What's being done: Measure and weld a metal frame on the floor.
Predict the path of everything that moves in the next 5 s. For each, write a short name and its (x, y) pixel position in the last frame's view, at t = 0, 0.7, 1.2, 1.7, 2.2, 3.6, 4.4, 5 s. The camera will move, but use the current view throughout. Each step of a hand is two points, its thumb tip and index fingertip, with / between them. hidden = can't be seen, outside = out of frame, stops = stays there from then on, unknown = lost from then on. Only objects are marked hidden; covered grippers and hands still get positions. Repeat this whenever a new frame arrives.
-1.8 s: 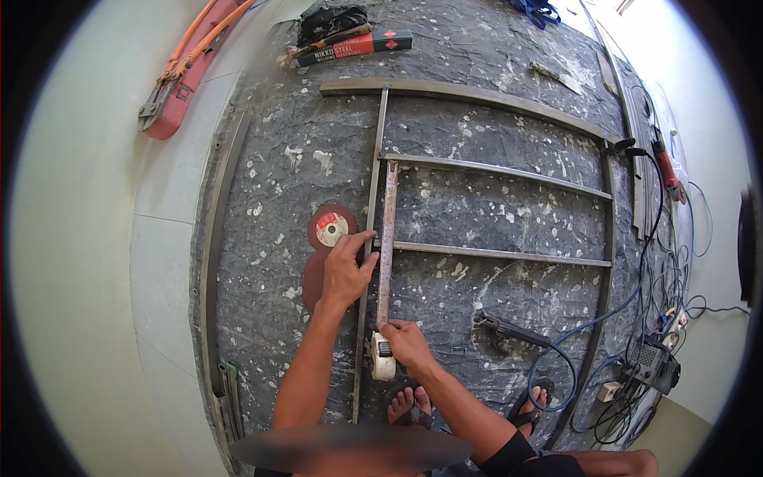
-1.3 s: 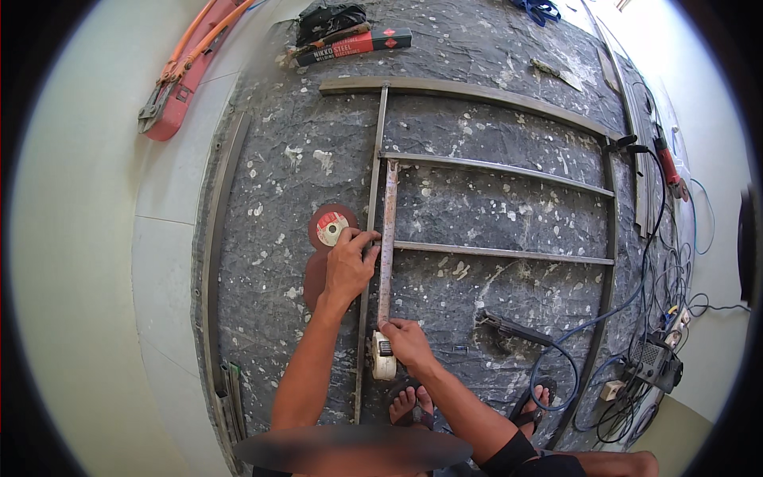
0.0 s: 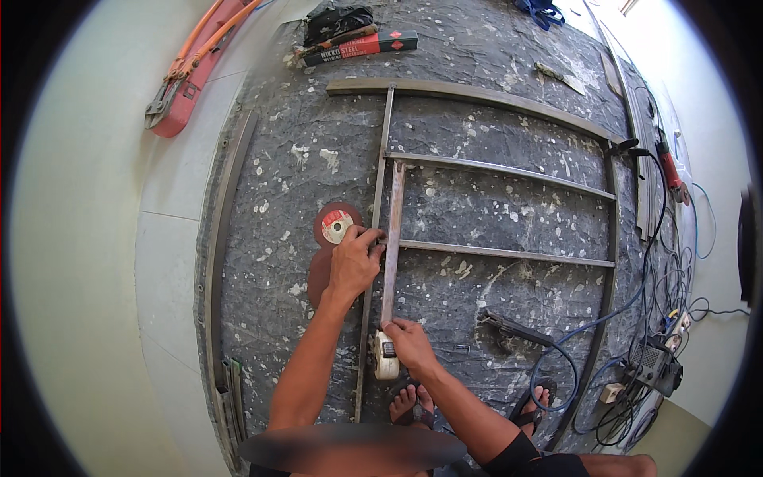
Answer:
white tape measure: (386, 357) (483, 256) (533, 221) stops
black welding electrode holder with cable: (517, 329) (517, 329) (517, 329) (525, 331) hidden (463, 46) (445, 172) (435, 201)
left hand: (380, 248)/(380, 235) (380, 248)/(379, 233) (379, 250)/(379, 234) (384, 242)/(385, 227) (385, 240)/(386, 226) (377, 270)/(362, 261) (396, 245)/(367, 260) (399, 242)/(368, 255)
right hand: (384, 323)/(379, 331) (470, 254)/(479, 229) (529, 296)/(532, 276) (546, 348)/(551, 334) unknown

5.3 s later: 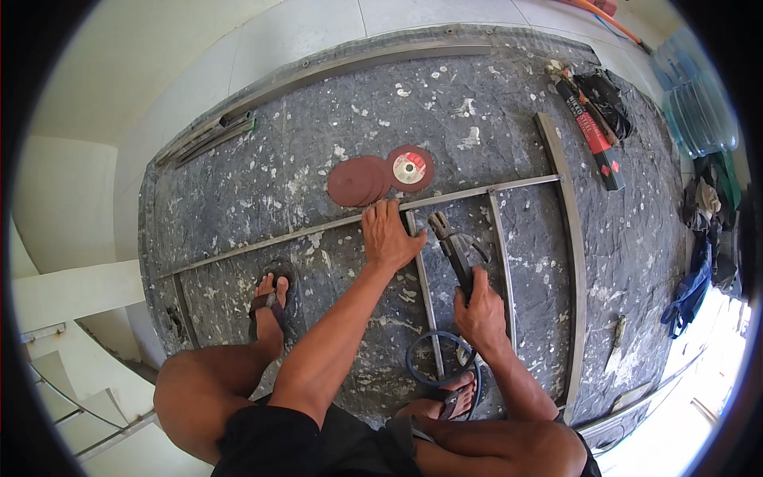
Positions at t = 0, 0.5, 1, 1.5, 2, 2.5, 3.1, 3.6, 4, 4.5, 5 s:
left hand: (421, 230)/(396, 202) (425, 245)/(395, 201) (420, 257)/(395, 201) stops
right hand: (460, 293)/(474, 272) (455, 295)/(468, 276) (450, 293)/(464, 273) stops

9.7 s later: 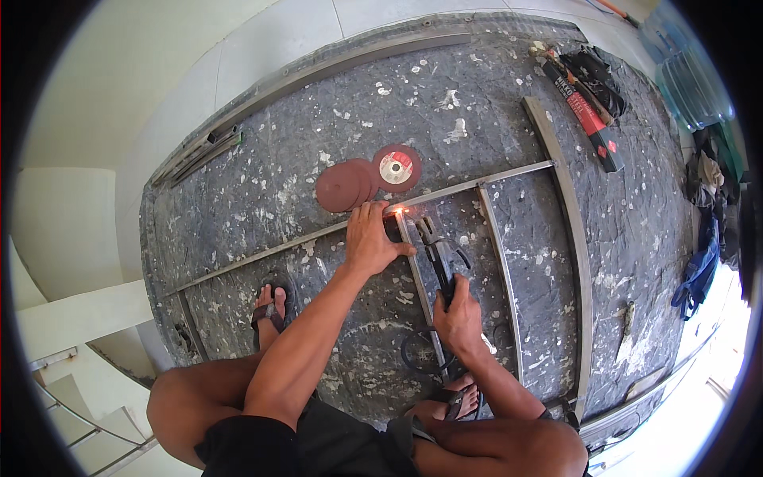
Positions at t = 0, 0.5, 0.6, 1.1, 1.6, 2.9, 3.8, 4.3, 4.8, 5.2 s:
left hand: (416, 253)/(384, 203) (416, 253)/(383, 202) (417, 251)/(383, 200) (415, 253)/(384, 204) (416, 253)/(386, 204) (415, 257)/(364, 185) (409, 238)/(394, 189) (416, 254)/(366, 184) (416, 248)/(371, 185) (415, 256)/(365, 185)

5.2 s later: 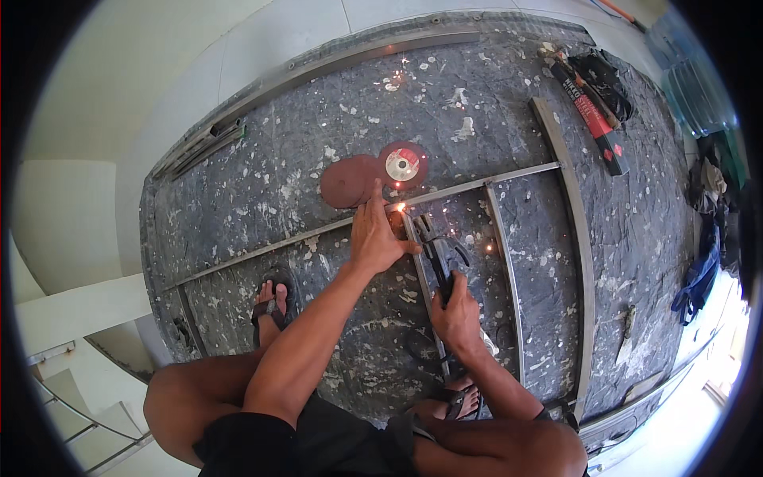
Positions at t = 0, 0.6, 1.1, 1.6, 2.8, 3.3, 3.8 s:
left hand: (419, 253)/(371, 181) (420, 251)/(374, 179) (421, 252)/(373, 180) (422, 231)/(389, 180) (422, 252)/(373, 181) stops

